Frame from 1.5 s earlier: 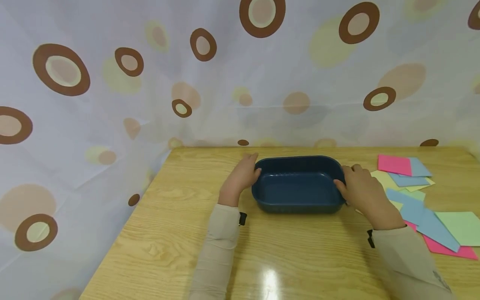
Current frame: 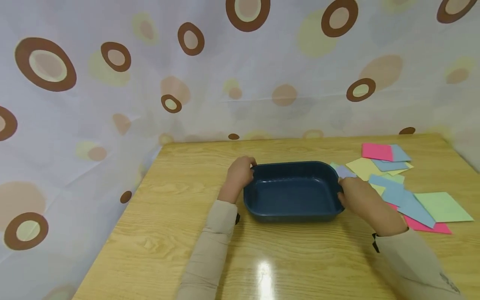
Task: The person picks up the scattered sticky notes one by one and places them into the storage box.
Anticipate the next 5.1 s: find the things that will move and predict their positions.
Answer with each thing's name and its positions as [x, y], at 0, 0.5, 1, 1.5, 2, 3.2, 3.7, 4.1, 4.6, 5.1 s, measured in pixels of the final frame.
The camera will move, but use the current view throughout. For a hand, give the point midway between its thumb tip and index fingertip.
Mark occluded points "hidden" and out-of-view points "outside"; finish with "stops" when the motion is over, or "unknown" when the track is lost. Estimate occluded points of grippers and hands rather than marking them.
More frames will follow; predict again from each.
dark blue storage box: [293, 192] [296, 201] stops
lavender sticky note pad: [344, 172] [344, 172] [344, 172] [344, 172] [342, 172] [331, 157] [295, 172] [277, 187] [266, 201] [263, 204]
right hand: [339, 188] [344, 194] [371, 187] [348, 180] [350, 177] [338, 150] [302, 163] [283, 177] [272, 191] [268, 192]

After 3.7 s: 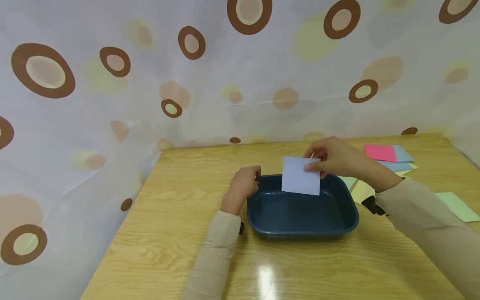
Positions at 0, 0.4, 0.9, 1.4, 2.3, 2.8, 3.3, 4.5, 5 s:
lavender sticky note pad: [301, 176] [283, 191] [272, 205] [268, 209] [270, 211] stops
right hand: [307, 166] [288, 181] [277, 195] [272, 196] [274, 198] [274, 198] [274, 196] [345, 164] [361, 189]

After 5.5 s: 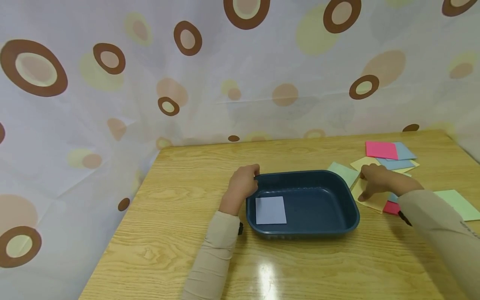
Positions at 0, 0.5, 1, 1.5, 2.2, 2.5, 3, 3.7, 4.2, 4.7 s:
yellow sticky note pad: [371, 195] [371, 193] [366, 185] [368, 168] [330, 161] [304, 168] [285, 188] [274, 204] [270, 207] [270, 209]
right hand: [362, 188] [363, 181] [365, 170] [371, 157] [327, 147] [303, 156] [284, 179] [275, 195] [270, 196] [270, 197]

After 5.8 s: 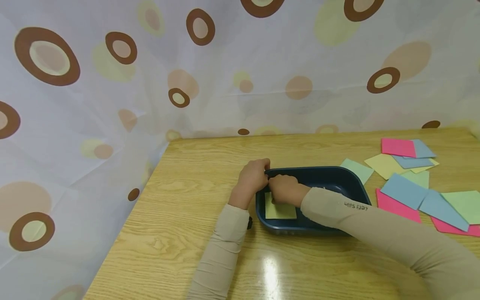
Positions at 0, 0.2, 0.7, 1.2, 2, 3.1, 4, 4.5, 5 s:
light green sticky note pad: [357, 171] [357, 171] [357, 171] [357, 171] [357, 171] hidden [355, 167] [352, 156] [349, 142]
right hand: [278, 195] [279, 195] [279, 194] [280, 189] [331, 132] unknown

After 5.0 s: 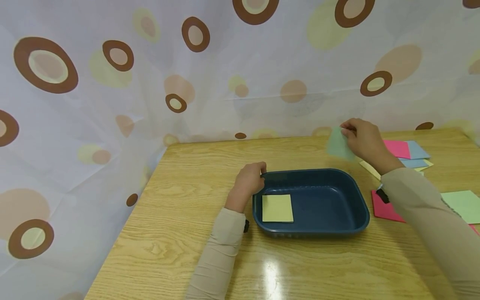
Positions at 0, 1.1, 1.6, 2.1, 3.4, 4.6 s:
light green sticky note pad: [342, 144] [286, 197] [281, 201] [277, 205] [278, 208] [277, 210]
right hand: [342, 130] [284, 182] unknown

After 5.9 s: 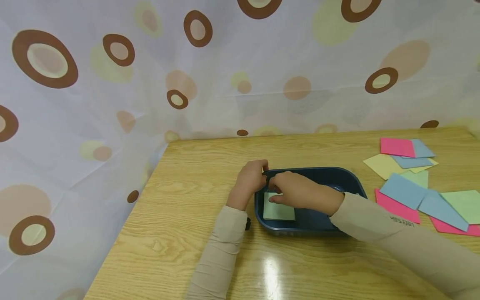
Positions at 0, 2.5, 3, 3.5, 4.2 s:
light blue sticky note pad: [403, 192] hidden hidden [392, 164] [323, 171]

